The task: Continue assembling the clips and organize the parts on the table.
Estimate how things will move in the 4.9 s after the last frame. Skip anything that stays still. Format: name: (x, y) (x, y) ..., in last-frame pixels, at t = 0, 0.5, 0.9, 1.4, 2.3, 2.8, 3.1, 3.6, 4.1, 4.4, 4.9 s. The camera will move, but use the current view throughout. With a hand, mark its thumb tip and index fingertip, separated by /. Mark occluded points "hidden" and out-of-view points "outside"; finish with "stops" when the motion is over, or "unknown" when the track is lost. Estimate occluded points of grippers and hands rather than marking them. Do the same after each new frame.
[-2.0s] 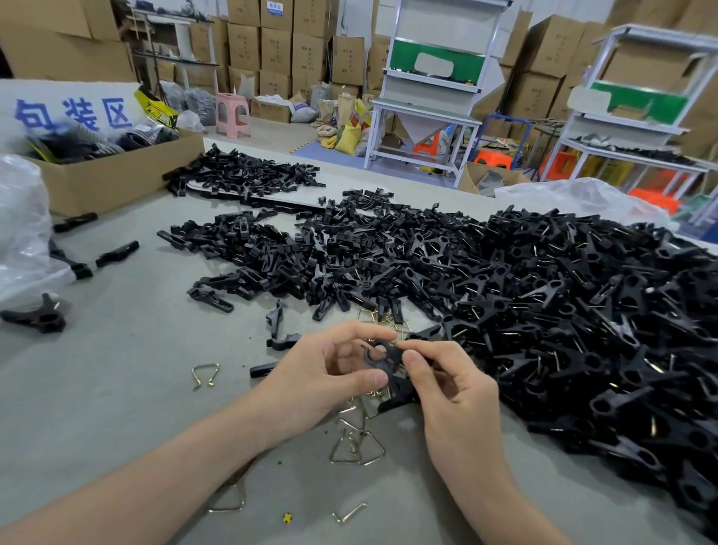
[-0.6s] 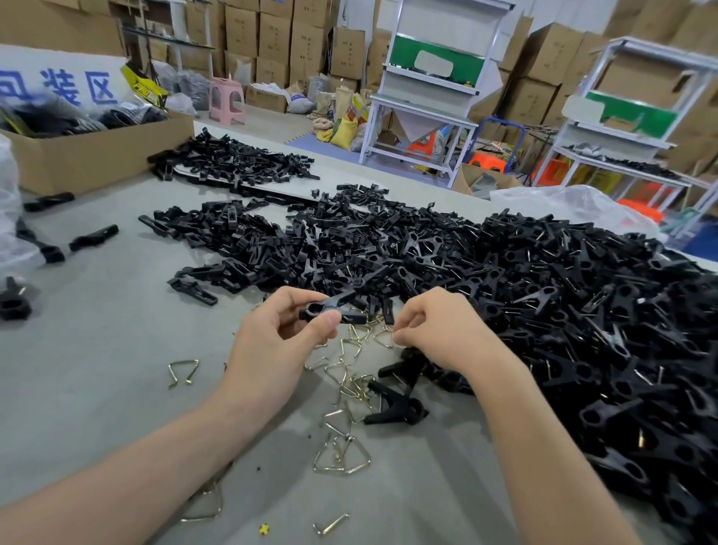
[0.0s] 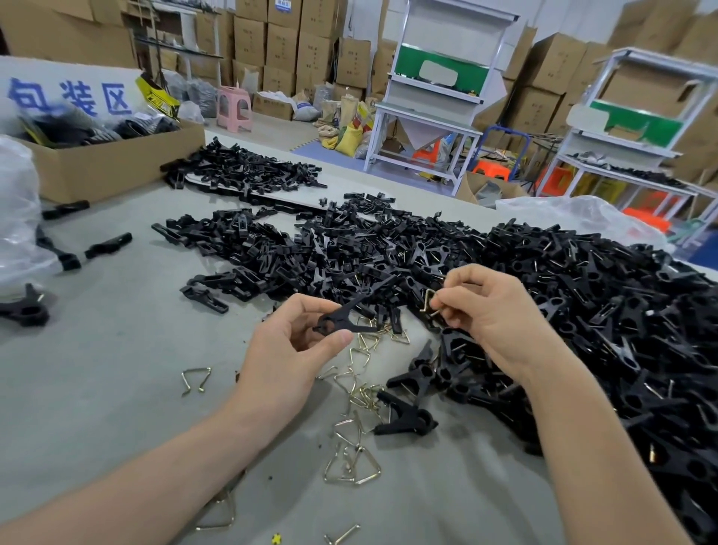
black plastic clip: (342, 320) (347, 324) (338, 320) (340, 320) (349, 325) (352, 329) (353, 332) (355, 342) (357, 326) (355, 314) (442, 265)
brass wire spring: (427, 301) (416, 309) (369, 332) (373, 334) (379, 314) (372, 319) (368, 325) (372, 340) hidden hidden hidden
left hand: (353, 336)/(344, 314) (355, 339)/(347, 324) (350, 332)/(337, 315) (349, 334)/(338, 314) (358, 343)/(346, 326) (360, 346)/(349, 327) (362, 350)/(352, 331) (370, 363)/(370, 324) (351, 347)/(357, 310) (345, 336)/(350, 294) (324, 340)/(331, 293)
right hand: (434, 299)/(439, 291) (419, 306)/(414, 312) (364, 337)/(363, 332) (369, 350)/(364, 347) (380, 312)/(377, 314) (376, 319)/(374, 320) (366, 323)/(365, 326) (356, 325)/(372, 337) (348, 329)/(342, 325) (337, 321)/(324, 316) (438, 244)/(422, 248)

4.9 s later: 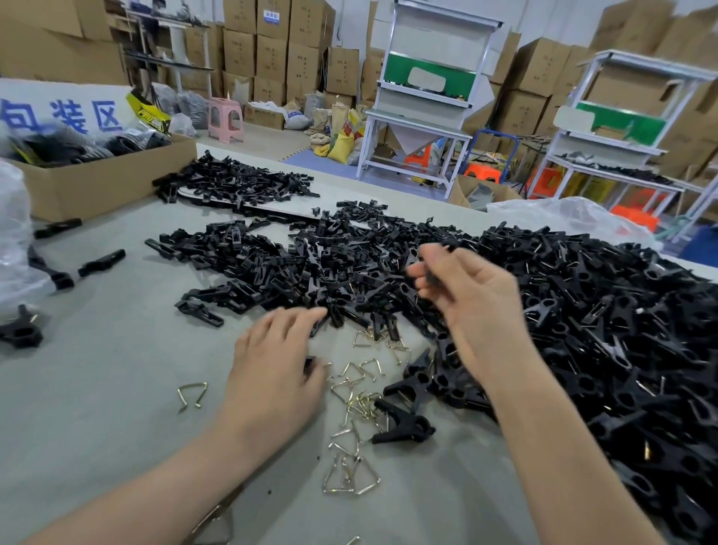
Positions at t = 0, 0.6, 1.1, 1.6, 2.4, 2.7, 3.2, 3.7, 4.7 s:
black plastic clip: (309, 365) (317, 329) (311, 320) (311, 321) (323, 323) (325, 323) stops
black plastic clip half: hidden hidden (383, 328) (385, 338) (342, 309) hidden hidden hidden hidden
left hand: (320, 350)/(326, 303) (307, 314)/(340, 315) (325, 329)/(334, 293) (307, 306)/(315, 302) (327, 321)/(333, 299) (331, 327)/(342, 305) (331, 330)/(341, 300) (338, 327)/(330, 316) (334, 325)/(327, 317)
right hand: (428, 253)/(414, 257) (369, 331)/(367, 308) (375, 337)/(389, 336) (371, 332)/(365, 320) (346, 319)/(350, 309) (339, 323)/(336, 316) (342, 322)/(335, 317) (415, 333)/(402, 333) (393, 347)/(394, 350)

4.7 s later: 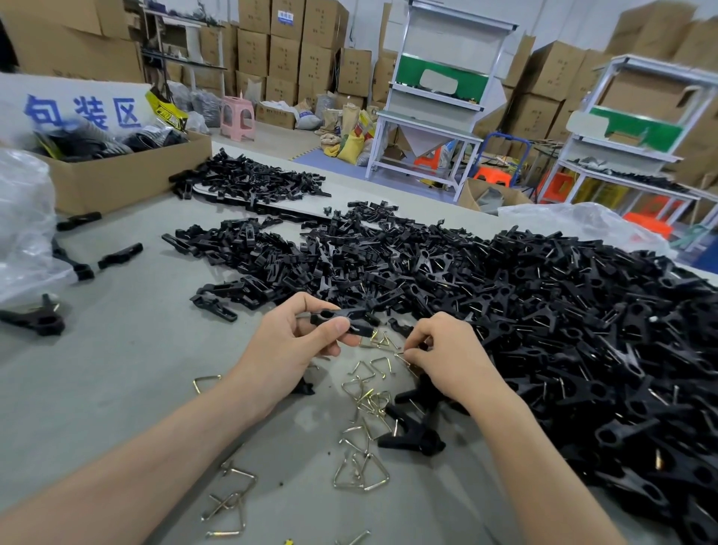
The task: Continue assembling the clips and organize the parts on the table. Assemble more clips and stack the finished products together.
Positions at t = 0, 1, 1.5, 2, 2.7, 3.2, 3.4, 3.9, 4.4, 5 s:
black plastic clip: (344, 321) (345, 322) (349, 326) (348, 324) (352, 324) (355, 327) (353, 334) (356, 332) (350, 336) (364, 324)
brass wire spring: (401, 355) (401, 359) (399, 358) (402, 317) (377, 322) hidden hidden hidden hidden hidden
left hand: (347, 322)/(339, 315) (347, 321)/(339, 313) (354, 331)/(347, 319) (355, 340)/(344, 325) (359, 343)/(349, 326) (363, 345)/(354, 329) (369, 355)/(363, 335) (363, 354)/(355, 335) (361, 354)/(352, 334) (375, 342)/(351, 274)
right hand: (402, 347)/(404, 350) (402, 351)/(401, 350) (402, 347)/(401, 357) (409, 318)/(400, 311) (381, 315)/(379, 317) (366, 318)/(376, 309) (364, 318)/(369, 313) (334, 334)/(341, 320) (343, 321)/(328, 328) (367, 308)/(341, 317)

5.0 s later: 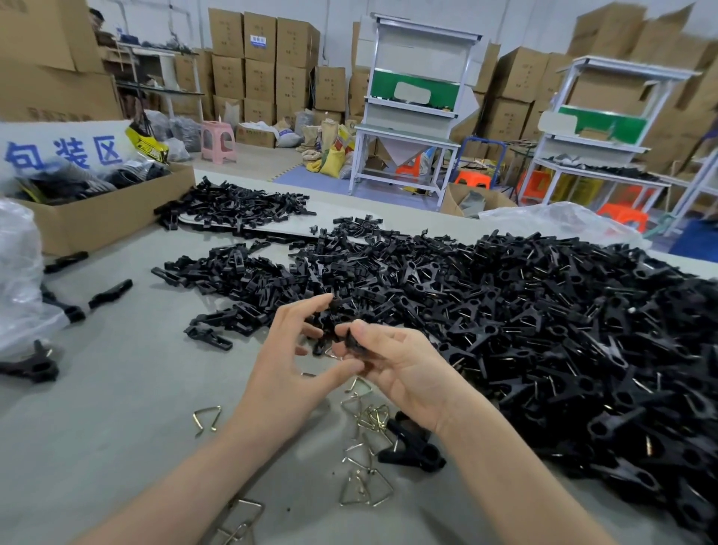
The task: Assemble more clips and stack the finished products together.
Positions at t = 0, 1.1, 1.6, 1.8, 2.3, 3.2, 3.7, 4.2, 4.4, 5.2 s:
black plastic clip: hidden hidden (322, 355) (329, 363) (313, 342) (345, 352) (346, 358) (348, 358) (345, 366) (349, 342)
black plastic clip half: hidden hidden hidden (349, 343) (372, 365) (376, 365) (372, 355) hidden hidden hidden
left hand: (368, 359)/(339, 295) (336, 360)/(335, 342) (316, 365)/(322, 352) (315, 354)/(332, 338) (315, 346)/(334, 318) (366, 375)/(356, 371) (368, 385)/(371, 373) (368, 389)/(369, 383) (372, 398)/(370, 382) (346, 358)/(346, 337)
right hand: (357, 327)/(333, 337) (381, 328)/(391, 289) (344, 330)/(320, 315) (344, 341)/(341, 327) (375, 351)/(372, 345) (360, 374)/(358, 354) (370, 356)/(369, 343) (365, 364)/(351, 347) (370, 368)/(350, 366) (430, 351)/(421, 362)

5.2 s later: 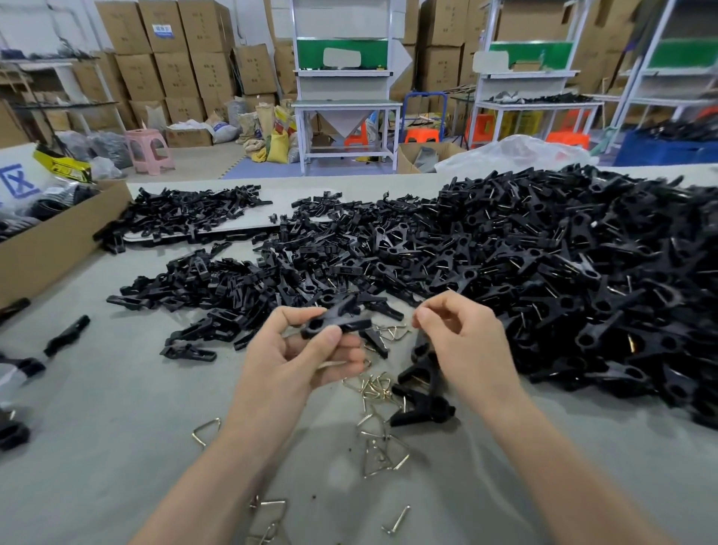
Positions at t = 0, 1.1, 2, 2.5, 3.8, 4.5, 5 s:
black plastic clip: (335, 320) (323, 319) (343, 329) (360, 345) (358, 346) (365, 353) (366, 354)
brass wire spring: hidden hidden (401, 324) (397, 341) (399, 343) (382, 344) (384, 346)
left hand: (336, 336)/(331, 316) (321, 325)/(316, 314) (344, 342)/(337, 326) (363, 364)/(352, 349) (364, 363)/(348, 350) (371, 371)/(366, 353) (369, 369)/(362, 354)
right hand: (417, 309)/(411, 321) (383, 348)/(382, 344) (416, 314)/(420, 309) (397, 330)/(390, 323) (402, 329)/(399, 317) (385, 335)/(382, 338) (386, 337)/(393, 337)

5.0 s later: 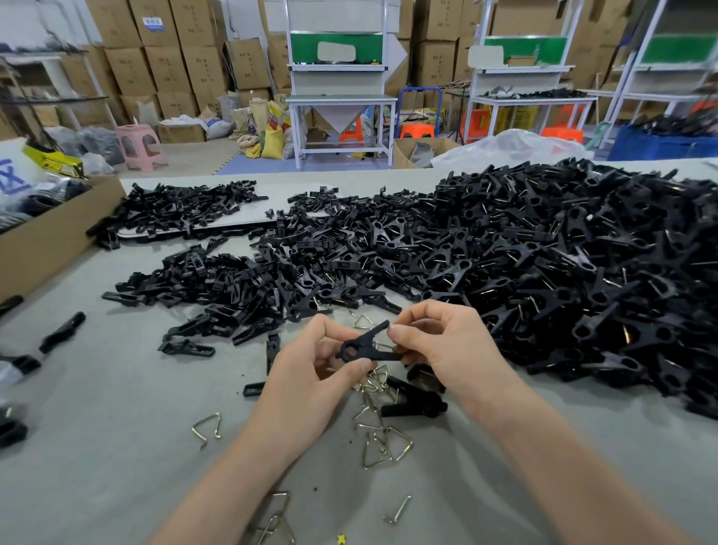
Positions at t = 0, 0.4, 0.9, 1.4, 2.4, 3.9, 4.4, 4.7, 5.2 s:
black plastic clip: (365, 347) (365, 345) (361, 347) (362, 350) (390, 314) hidden hidden hidden hidden
black plastic clip half: hidden hidden hidden hidden (317, 363) (318, 354) (343, 324) (351, 351) (353, 329)
black plastic clip half: hidden hidden hidden hidden (352, 357) (368, 337) (372, 317) (363, 324) (369, 323)
left hand: (368, 362)/(361, 347) (368, 358)/(364, 340) (372, 365)/(372, 343) (386, 372)/(379, 338) (341, 359)/(332, 310) (348, 347)/(350, 329) (335, 335)/(340, 322) (352, 338)/(367, 336) (362, 340)/(367, 318)
right hand: (385, 331)/(391, 331) (385, 333)/(389, 333) (369, 333)/(380, 334) (357, 346)/(349, 340) (383, 299)/(367, 307) (354, 338)/(353, 320) (379, 314)/(364, 317) (370, 321)/(354, 323) (375, 318)/(363, 318)

